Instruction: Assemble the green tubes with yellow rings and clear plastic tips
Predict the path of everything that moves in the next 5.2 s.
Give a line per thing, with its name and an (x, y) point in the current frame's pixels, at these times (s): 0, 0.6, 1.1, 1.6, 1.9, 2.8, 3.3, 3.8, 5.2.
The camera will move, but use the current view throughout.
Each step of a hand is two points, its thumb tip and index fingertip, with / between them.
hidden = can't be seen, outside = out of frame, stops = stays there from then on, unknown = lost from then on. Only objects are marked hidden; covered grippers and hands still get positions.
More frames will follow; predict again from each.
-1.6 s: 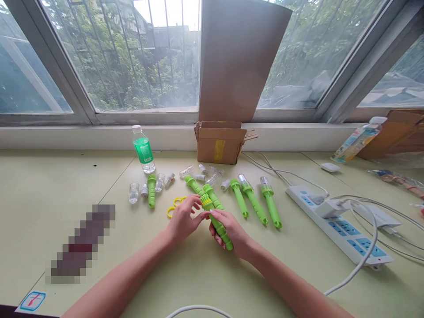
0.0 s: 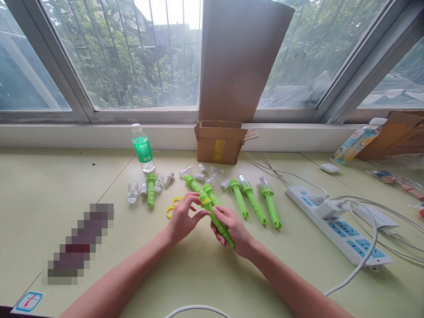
left hand: (207, 212)/(202, 206) (206, 211)/(200, 205) (205, 211)/(203, 204) (206, 212)/(202, 206) (206, 213)/(204, 206) (203, 208)/(203, 207) (204, 211)/(202, 209) (206, 213)/(203, 206) (203, 209)/(200, 215)
right hand: (213, 208)/(213, 219) (208, 216)/(210, 215) (211, 210)/(208, 215) (209, 214)/(212, 214) (213, 210)/(211, 218) stops

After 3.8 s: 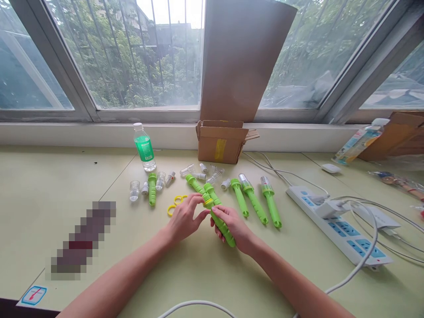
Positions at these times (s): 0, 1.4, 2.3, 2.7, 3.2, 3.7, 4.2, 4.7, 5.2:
small white light insert: (170, 178) (170, 178) (170, 178) (170, 178) (170, 178) (173, 179) (176, 186) (185, 191) (190, 198)
left hand: (207, 211)/(204, 204) (204, 207)/(201, 214) (199, 205)/(199, 207) (196, 200)/(194, 202) (183, 188)/(180, 187) (180, 188)/(176, 185) (177, 188)/(178, 189) (180, 187)/(183, 185) (189, 190)/(189, 189)
right hand: (213, 208)/(213, 218) (211, 209)/(209, 216) (213, 208)/(211, 215) (213, 208)/(211, 215) (213, 208)/(212, 215) (213, 208)/(211, 215) (213, 208)/(211, 215) (212, 210)/(211, 217) (208, 215)/(210, 224)

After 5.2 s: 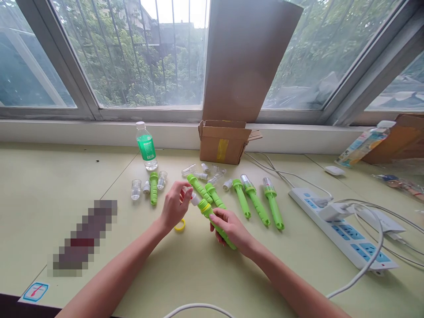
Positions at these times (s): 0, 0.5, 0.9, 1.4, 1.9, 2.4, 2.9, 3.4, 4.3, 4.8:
small white light insert: (193, 198) (195, 198) (198, 197) (201, 190) (203, 190) (203, 190) (202, 190) (198, 197) (195, 198) (195, 195)
clear plastic tip: (162, 179) (162, 179) (162, 179) (162, 179) (162, 179) (169, 179) (180, 176) (182, 186) (191, 196) (194, 195)
left hand: (191, 190)/(191, 189) (200, 196)/(198, 193) (204, 200)/(200, 190) (186, 186)/(185, 180) (175, 189)/(169, 181) (165, 190)/(173, 186) (178, 187)/(183, 180) (172, 185)/(177, 185) (203, 200)/(199, 195) (201, 198)/(196, 189)
right hand: (210, 216)/(212, 224) (208, 217)/(210, 224) (208, 218)/(208, 219) (210, 216)/(210, 214) (211, 216)/(211, 213) (211, 216)/(211, 213) (210, 216)/(210, 215) (208, 220)/(207, 216) (210, 217)/(205, 209) (211, 217)/(209, 216)

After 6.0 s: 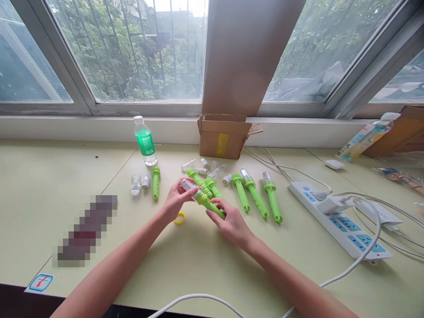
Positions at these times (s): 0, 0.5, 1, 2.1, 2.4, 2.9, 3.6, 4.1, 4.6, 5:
right hand: (209, 211)/(210, 207) (212, 208)/(214, 220) (210, 211)/(212, 209) (214, 208)/(214, 202) (211, 209)/(209, 209) (211, 206)/(208, 216) (213, 209)/(209, 205) (212, 204)/(209, 216) (213, 209)/(210, 200) (209, 209)/(209, 220)

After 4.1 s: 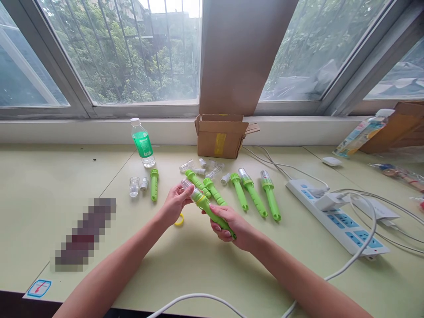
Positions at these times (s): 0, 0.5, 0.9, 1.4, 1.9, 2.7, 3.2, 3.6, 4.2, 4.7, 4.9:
green plastic tube: (216, 217) (215, 208) (213, 213) (215, 209) (215, 212) (217, 204) (215, 210) (213, 212) (215, 205) (214, 216) (213, 209)
right hand: (210, 204)/(207, 217) (211, 209)/(208, 201) (207, 210)/(208, 221) (210, 210)/(207, 205) (208, 213)/(207, 216) (214, 206)/(213, 197) (208, 209)/(204, 208) (207, 212)/(201, 207) (212, 209)/(210, 198) (208, 208)/(202, 215) (208, 210)/(204, 205)

